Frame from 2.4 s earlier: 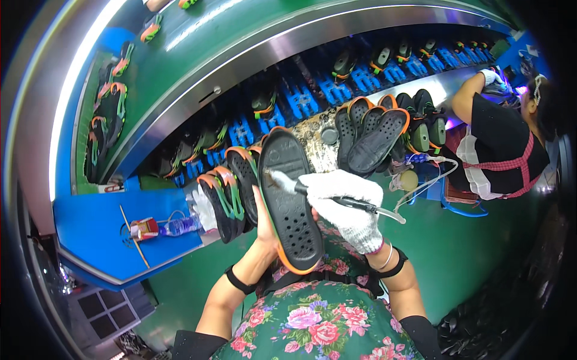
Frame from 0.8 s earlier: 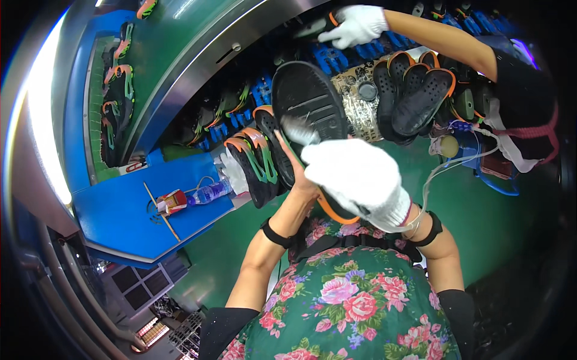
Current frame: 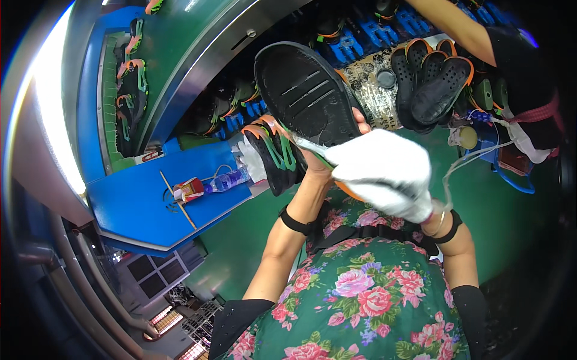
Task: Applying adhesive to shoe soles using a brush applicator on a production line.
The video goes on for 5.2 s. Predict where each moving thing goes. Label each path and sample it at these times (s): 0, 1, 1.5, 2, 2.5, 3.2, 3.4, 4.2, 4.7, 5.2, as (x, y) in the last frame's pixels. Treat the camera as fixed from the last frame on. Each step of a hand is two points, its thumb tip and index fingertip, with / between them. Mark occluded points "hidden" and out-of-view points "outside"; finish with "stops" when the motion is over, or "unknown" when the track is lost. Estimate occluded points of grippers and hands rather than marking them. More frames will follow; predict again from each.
black shoe sole with orange and green trim: (314, 112) (302, 109) (291, 101) (284, 101) (292, 98) (330, 112) (344, 112) (339, 133) (338, 124) (338, 126)
glue brush with feed tube: (347, 166) (362, 175) (360, 179) (359, 179) (355, 175) (359, 202) (364, 181) (384, 163) (375, 150) (346, 144)
left hand: (276, 129)/(351, 110) (250, 122)/(333, 101) (243, 121)/(318, 94) (250, 112)/(309, 88) (234, 114)/(309, 75) (263, 95)/(338, 87) (287, 88)/(351, 92) (316, 140)/(333, 131) (302, 137)/(343, 117) (307, 142)/(347, 126)
right hand: (354, 179)/(341, 160) (360, 191)/(350, 184) (359, 191)/(350, 184) (363, 188)/(358, 182) (355, 190)/(350, 183) (358, 214)/(345, 212) (363, 203)/(348, 197) (370, 169)/(361, 157) (367, 157)/(357, 147) (349, 158)/(327, 144)

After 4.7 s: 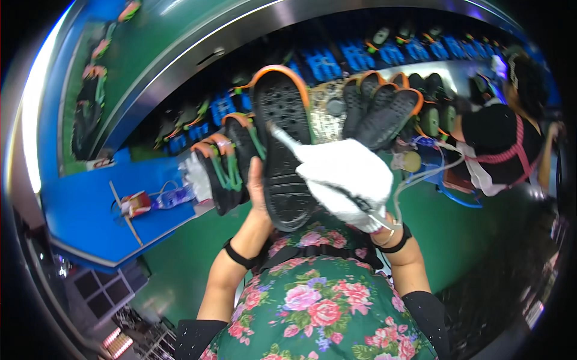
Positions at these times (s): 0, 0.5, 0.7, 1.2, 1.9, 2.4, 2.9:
black shoe sole with orange and green trim: (284, 148) (285, 150) (289, 142) (258, 131) (235, 124) (245, 119) (279, 114)
glue brush with feed tube: (320, 171) (294, 165) (297, 167) (306, 158) (290, 179) (287, 204) (279, 194)
left hand: (249, 159)/(288, 142) (254, 165)/(293, 150) (260, 158)/(299, 147) (230, 142)/(288, 116) (205, 133)/(265, 95) (199, 132)/(264, 97) (219, 124)/(268, 113)
right hand: (313, 177)/(304, 168) (296, 178)/(277, 165) (294, 174)/(279, 167) (298, 172)/(289, 168) (291, 199)/(278, 184) (287, 212)/(278, 210) (282, 212)/(267, 211)

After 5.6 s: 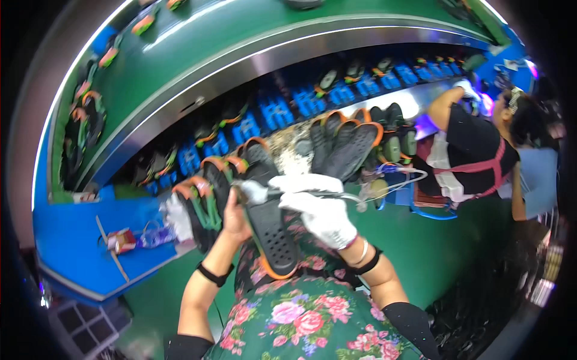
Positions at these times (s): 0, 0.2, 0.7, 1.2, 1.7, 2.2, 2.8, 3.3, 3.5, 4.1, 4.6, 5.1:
black shoe sole with orange and green trim: (268, 229) (264, 215) (261, 200) (255, 199) (249, 193) (241, 192) (227, 184) (222, 176) (218, 177) (213, 171) (219, 166) (225, 175)
glue brush with feed tube: (290, 193) (288, 191) (261, 199) (264, 205) (260, 217) (268, 212) (266, 225) (269, 237) (275, 229) (278, 232) (273, 234) (283, 234)
left hand: (227, 192)/(258, 188) (222, 200)/(276, 194) (217, 193)/(256, 175) (213, 196)/(249, 175) (208, 191)/(256, 174) (196, 190)/(248, 167) (183, 188)/(248, 174) (173, 187)/(238, 163) (170, 188)/(235, 161) (162, 185)/(232, 160) (166, 177)/(236, 158) (174, 175)/(245, 157)
right hand: (290, 203)/(281, 194) (283, 201)/(278, 193) (258, 209)/(244, 198) (266, 215)/(257, 205) (261, 228)/(247, 223) (268, 230)/(255, 218) (268, 241)/(255, 231) (270, 244)/(259, 241) (274, 240)/(267, 236) (276, 240)/(272, 234) (275, 242)/(270, 239) (283, 238)/(278, 233)

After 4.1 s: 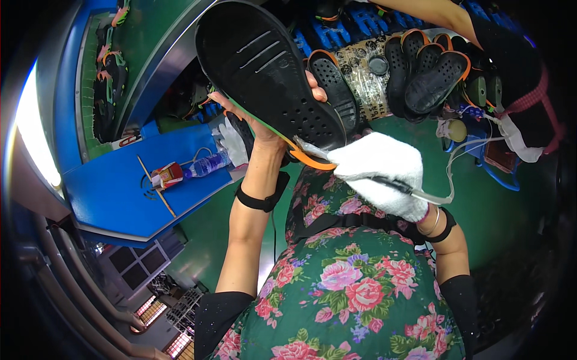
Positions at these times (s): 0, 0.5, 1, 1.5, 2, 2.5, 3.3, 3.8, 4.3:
black shoe sole with orange and green trim: (269, 83) (277, 76) (286, 87) (294, 90) (338, 101) (332, 109) (332, 102) (335, 108) (316, 80)
glue brush with feed tube: (352, 167) (345, 170) (357, 170) (360, 179) (350, 185) (378, 137) (372, 134) (361, 124) (351, 128)
left hand: (202, 106)/(295, 68) (208, 95)/(300, 66) (215, 92)/(312, 66) (215, 90)/(321, 59) (271, 67)/(347, 76) (301, 85)/(343, 88) (290, 115)/(343, 103) (307, 119)/(349, 106) (284, 97)/(344, 76)
right hand: (348, 177)/(344, 169) (346, 180)/(342, 177) (356, 174)/(352, 168) (354, 190)/(351, 183) (347, 204)/(334, 198) (375, 147)/(371, 138) (364, 146)/(355, 136) (358, 143)/(342, 129) (347, 142)/(336, 132)

